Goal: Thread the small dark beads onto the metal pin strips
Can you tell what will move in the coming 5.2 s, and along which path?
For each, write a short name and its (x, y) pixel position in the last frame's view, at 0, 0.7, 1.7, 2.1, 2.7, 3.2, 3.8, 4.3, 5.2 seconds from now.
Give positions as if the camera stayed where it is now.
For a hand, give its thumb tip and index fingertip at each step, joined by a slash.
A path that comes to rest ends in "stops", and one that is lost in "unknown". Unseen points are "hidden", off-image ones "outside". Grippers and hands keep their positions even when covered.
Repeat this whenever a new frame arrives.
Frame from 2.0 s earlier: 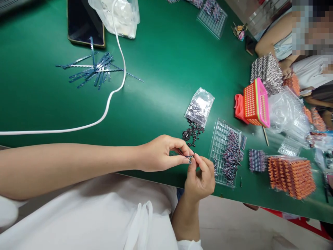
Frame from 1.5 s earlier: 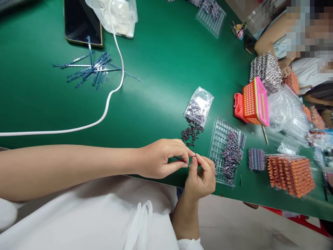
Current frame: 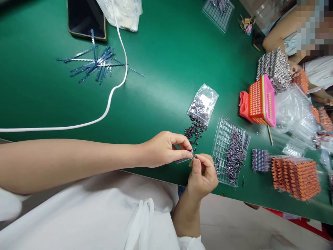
row of metal pin strips: (183, 160) (182, 160) (180, 164) (176, 167) (174, 168) (175, 167) (173, 168) (173, 168) (181, 160)
small dark bead: (195, 156) (194, 157) (193, 160) (192, 162) (191, 163) (190, 160) (188, 163) hidden hidden
left hand: (193, 156)/(191, 156) (192, 156)/(190, 156) (192, 157)/(188, 159) (191, 160)/(186, 161) (190, 160)/(185, 162) (189, 159)/(185, 162) (188, 161)/(183, 164) (188, 161)/(182, 166) (189, 157)/(190, 154)
right hand: (195, 159)/(195, 159) (194, 159)/(194, 159) (194, 161)/(193, 161) (192, 163)/(191, 162) (190, 163)/(191, 161) (189, 161)/(191, 159) (187, 163)/(189, 162) (187, 163)/(188, 162) (193, 157)/(192, 157)

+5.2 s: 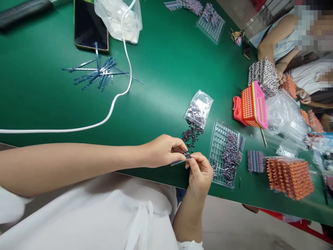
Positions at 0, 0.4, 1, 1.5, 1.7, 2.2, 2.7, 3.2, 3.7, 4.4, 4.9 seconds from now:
row of metal pin strips: (178, 161) (181, 162) (180, 152) (179, 148) (178, 147) (178, 149) (182, 162) (184, 162) stops
thin metal pin strip: (187, 155) (189, 158) (223, 163) hidden hidden hidden hidden hidden hidden hidden hidden
thin metal pin strip: hidden hidden hidden hidden hidden hidden (191, 152) (193, 156) (192, 155) (192, 161) (192, 160)
small dark bead: hidden hidden hidden (193, 152) (191, 148) (189, 146) (194, 157) (197, 155) (196, 154) (196, 161) (197, 160)
left hand: (186, 158)/(187, 156) (188, 159)/(185, 163) (188, 146)/(184, 149) (187, 142)/(183, 145) (187, 141)/(183, 144) (187, 143)/(183, 146) (191, 157)/(190, 157) (191, 160)/(190, 161) (191, 160)/(190, 160) (191, 165)/(189, 165) (190, 164)/(188, 165)
right hand: (190, 159)/(190, 159) (192, 162)/(190, 160) (225, 169)/(226, 166) (198, 158)/(197, 153) (193, 153)/(191, 148) (190, 150)/(189, 148) (196, 157)/(194, 160) (196, 158)/(197, 157) (194, 158)/(195, 157) (193, 158)/(196, 158) (193, 157)/(195, 154)

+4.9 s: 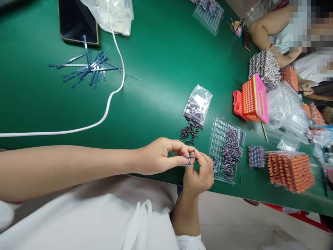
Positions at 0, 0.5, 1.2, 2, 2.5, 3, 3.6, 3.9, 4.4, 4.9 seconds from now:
row of metal pin strips: (185, 162) (183, 159) (183, 159) (181, 160) (177, 165) (175, 167) (174, 166) (173, 167) (176, 160) (179, 160)
thin metal pin strip: (191, 158) (190, 152) (190, 152) (189, 152) (189, 150) (188, 152) (186, 153) (187, 153) (187, 151) (186, 156)
small dark bead: (196, 158) (193, 153) (194, 156) (192, 156) (190, 159) (189, 162) (186, 162) (185, 162) hidden hidden
left hand: (189, 162)/(187, 163) (190, 156)/(189, 156) (189, 155)/(188, 154) (188, 155)/(187, 156) (187, 157)/(184, 159) (187, 159)/(183, 162) (185, 160)/(182, 164) (184, 159)/(181, 164) (186, 154)/(182, 158) (185, 156)/(184, 160)
right hand: (192, 155)/(194, 152) (193, 156)/(194, 154) (194, 157)/(193, 157) (192, 158)/(192, 157) (191, 160)/(189, 160) (189, 161)/(188, 160) (186, 161)/(187, 160) (185, 162)/(186, 161) (188, 156)/(188, 155) (190, 159)/(190, 158)

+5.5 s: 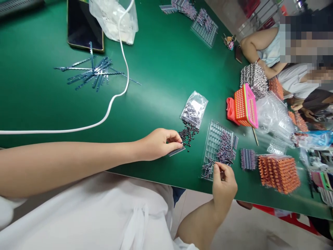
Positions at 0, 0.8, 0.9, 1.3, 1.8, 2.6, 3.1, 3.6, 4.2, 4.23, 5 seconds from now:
row of metal pin strips: (177, 151) (176, 146) (175, 147) (176, 149) (179, 159) (180, 158) (180, 159) (180, 159) (178, 160) (178, 160) (176, 162)
small dark bead: hidden (186, 145) (186, 145) (184, 149) (187, 155) (190, 155) (190, 157) (189, 157) (187, 158) stops
left hand: (183, 146)/(180, 148) (183, 141)/(179, 143) (183, 141)/(180, 144) (182, 144)/(180, 147) (186, 156)/(185, 157) (183, 160)/(186, 160) (186, 154)/(183, 156) (186, 155)/(184, 156) (185, 155)/(183, 157) stops
right hand: (216, 166)/(215, 164) (189, 149)/(187, 144) (188, 149)/(186, 145) (186, 151)/(184, 152) (188, 159)/(188, 156) (189, 157)/(190, 156) (190, 158)/(190, 160) (190, 159)/(189, 159) (188, 158)/(188, 159) stops

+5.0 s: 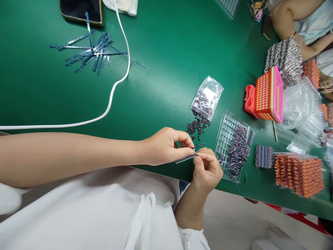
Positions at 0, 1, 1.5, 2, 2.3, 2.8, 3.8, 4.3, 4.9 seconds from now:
row of metal pin strips: (185, 158) (179, 164) (178, 164) (177, 164) (177, 163) (179, 161) (183, 174) (186, 163) (186, 141)
thin metal pin strip: (199, 145) (196, 149) (194, 150) (192, 150) (192, 150) (194, 149) (193, 171) (213, 159) hidden
small dark bead: (196, 154) (194, 160) (191, 159) (190, 159) (190, 158) (192, 157) hidden hidden hidden
left hand: (195, 153)/(191, 154) (192, 158)/(188, 158) (190, 158)/(186, 160) (188, 157)/(185, 161) (188, 155)/(185, 160) (191, 155)/(186, 158) (188, 173)/(186, 176) (191, 161)/(188, 162) (195, 136)/(188, 137)
right hand: (196, 155)/(198, 157) (193, 161)/(194, 159) (191, 159)/(191, 158) (190, 159)/(191, 157) (189, 158)/(190, 157) (191, 157)/(192, 154) (194, 177)/(193, 175) (218, 168)/(217, 165) (203, 151)/(201, 144)

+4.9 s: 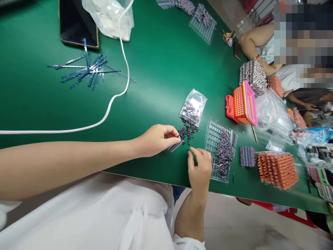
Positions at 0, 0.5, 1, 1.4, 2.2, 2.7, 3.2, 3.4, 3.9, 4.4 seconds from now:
row of metal pin strips: (176, 146) (176, 146) (177, 153) (179, 158) (183, 160) (182, 160) (182, 161) (181, 161) (179, 158) (178, 158)
thin metal pin strip: hidden hidden (185, 149) (187, 159) (188, 155) (187, 155) (187, 155) (185, 150) (185, 148) (188, 147)
small dark bead: (188, 150) (182, 147) (183, 152) (188, 154) (194, 153) (192, 152) (191, 154) (189, 155) stops
left hand: (184, 140)/(178, 142) (182, 141)/(178, 143) (181, 153)/(181, 153) (181, 159)/(182, 163) (184, 162)/(183, 163) (184, 162)/(182, 162) (184, 161)/(182, 160) (185, 157)/(183, 157) (185, 154)/(182, 155) (184, 154)/(182, 156)
right hand: (193, 154)/(190, 148) (184, 151)/(182, 146) (184, 155)/(182, 155) (188, 156)/(189, 154) (191, 157)/(193, 155) (191, 155)/(193, 153) (190, 156)/(191, 156) (190, 156)/(191, 158) (188, 157)/(188, 159) (187, 158)/(187, 159)

